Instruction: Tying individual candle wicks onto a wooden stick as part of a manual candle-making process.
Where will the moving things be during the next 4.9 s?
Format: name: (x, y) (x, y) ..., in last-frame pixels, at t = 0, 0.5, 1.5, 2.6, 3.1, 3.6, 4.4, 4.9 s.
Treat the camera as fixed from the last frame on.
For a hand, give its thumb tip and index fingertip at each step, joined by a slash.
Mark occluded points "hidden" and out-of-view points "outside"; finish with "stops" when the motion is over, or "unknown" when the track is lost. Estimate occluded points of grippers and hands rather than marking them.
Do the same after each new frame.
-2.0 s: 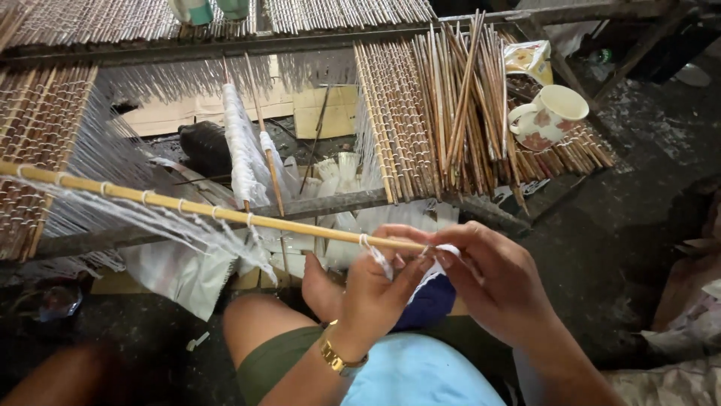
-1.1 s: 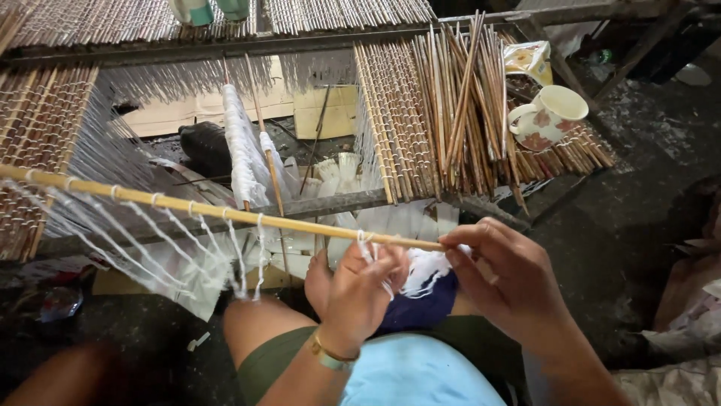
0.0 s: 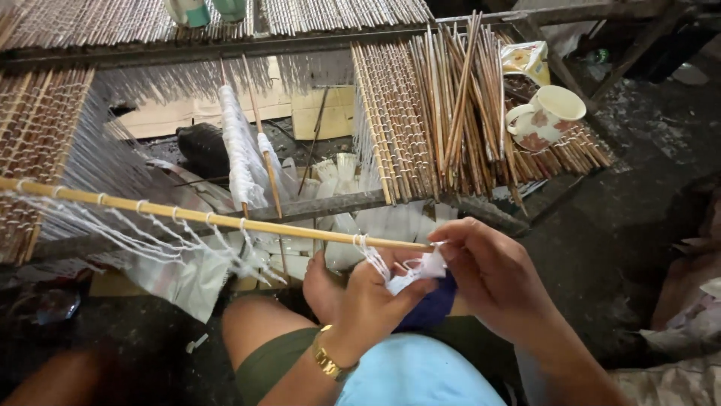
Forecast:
light wooden stick with tied wicks: (208, 218) (214, 206) (216, 203) (223, 191) (276, 137) (275, 174) (218, 165) (219, 173)
bundle of white wicks: (419, 268) (435, 272) hidden (338, 330) (375, 303) (346, 318) hidden hidden
left hand: (429, 281)/(422, 261) (389, 258)/(395, 259) (364, 250)/(360, 249) (290, 242)/(302, 236) (322, 265)/(335, 282) (374, 239)/(389, 199) (428, 257)/(429, 240) (410, 242)/(416, 235)
right hand: (450, 247)/(435, 242) (448, 254)/(441, 240) (450, 252)/(442, 241) (451, 247)/(445, 239) (504, 207)/(499, 196) (489, 227)/(481, 219) (481, 222)/(456, 212) (456, 236)/(448, 223)

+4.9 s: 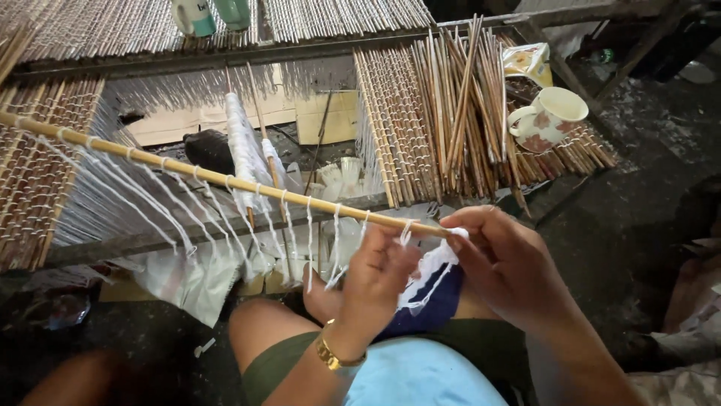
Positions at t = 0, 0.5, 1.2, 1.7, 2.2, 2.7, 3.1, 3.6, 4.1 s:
light wooden stick with tied wicks: (223, 179) (223, 171) (232, 174) (212, 220) (162, 255) (207, 240) (192, 226) (193, 235) (193, 218)
bundle of white wicks: (433, 266) (423, 267) (454, 264) (428, 274) (674, 277) (452, 310) stops
left hand: (411, 245)/(417, 238) (402, 240)/(410, 232) (389, 306)/(395, 301) (399, 250)/(414, 244) (284, 246)/(301, 242) (345, 252)/(360, 258) (410, 269)/(421, 271) (405, 255)/(412, 246) (370, 254)/(381, 250)
right hand: (456, 238)/(448, 226) (454, 241)/(446, 230) (477, 234)/(466, 222) (461, 266)/(448, 254) (689, 268)/(680, 252) (451, 267)/(455, 256) (420, 261)/(399, 251) (426, 253)/(430, 249) (429, 246)/(433, 243)

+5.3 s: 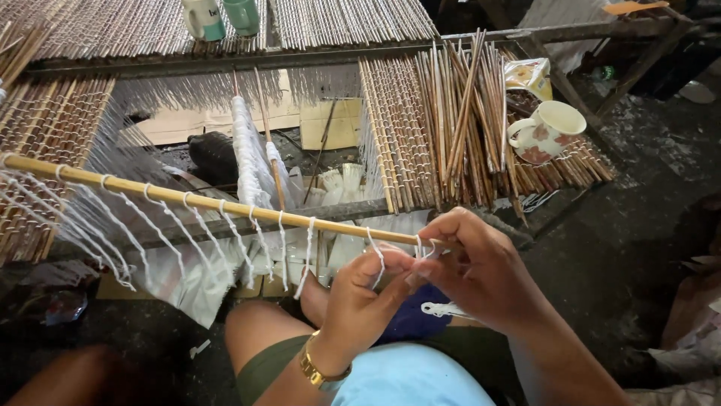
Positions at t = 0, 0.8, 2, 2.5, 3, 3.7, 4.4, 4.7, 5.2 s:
light wooden stick with tied wicks: (208, 203) (190, 199) (362, 144) (410, 166) (381, 64) (319, 53) (355, 120) (369, 131) (370, 138)
left hand: (416, 273)/(416, 266) (340, 250)/(358, 279) (98, 167)/(97, 97) (119, 172)/(193, 128) (167, 98)/(203, 85) (305, 148)/(299, 146) (344, 193)/(343, 192) (373, 185)/(369, 197) (359, 231)/(352, 234)
right hand: (421, 264)/(427, 242) (436, 246)/(414, 236) unknown

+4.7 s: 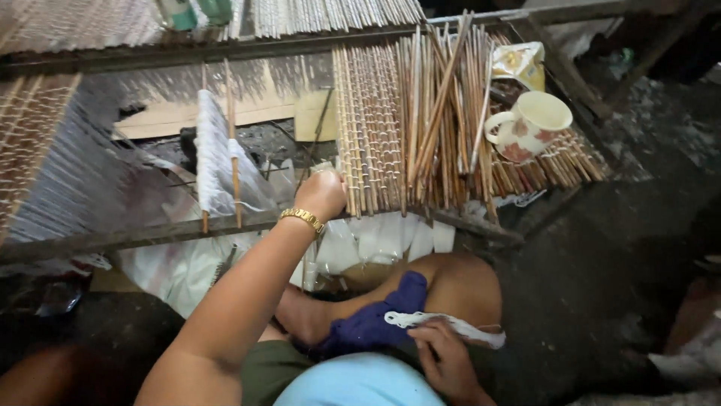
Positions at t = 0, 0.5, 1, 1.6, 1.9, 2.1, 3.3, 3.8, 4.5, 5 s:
bundle of white wicks: (448, 326) (448, 326) (461, 326) (349, 290) (328, 302) (323, 305) (347, 297) (353, 286) (166, 266) (314, 284)
thin brown wooden stick: (482, 115) (482, 115) (482, 115) (482, 115) (482, 106) (492, 121) (481, 333) (453, 325) (310, 263) (303, 272)
left hand: (343, 183)/(341, 194) (317, 234)/(309, 238) (338, 325)/(347, 322) (352, 297)/(352, 267) (329, 304)/(337, 300) (325, 302)/(320, 304) (327, 288)/(334, 265) (312, 278)/(319, 257) (141, 260)/(156, 252) (314, 287)/(312, 264)
right hand: (422, 340)/(412, 336) (558, 342)/(555, 328) (389, 319)/(379, 315) (422, 206)/(422, 195) (474, 150)/(491, 142) (507, 132)/(505, 115) (374, 292)/(381, 289) (401, 290)/(396, 282) (520, 258)/(517, 269) (346, 333)/(339, 311)

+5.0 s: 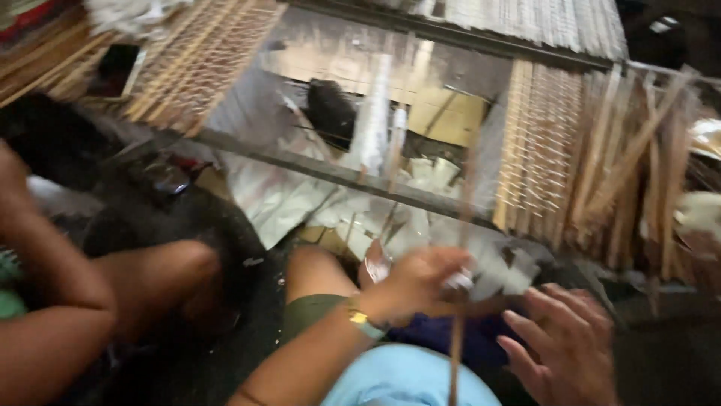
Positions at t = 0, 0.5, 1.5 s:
bundle of white wicks: (451, 277) (514, 353) (528, 333)
thin brown wooden stick: (462, 265) (713, 267) (598, 346)
left hand: (457, 281)/(466, 260) (560, 370)/(562, 384) (523, 308)/(525, 310)
right hand: (497, 341)/(505, 319) (602, 347)/(570, 324) (567, 342)/(556, 324)

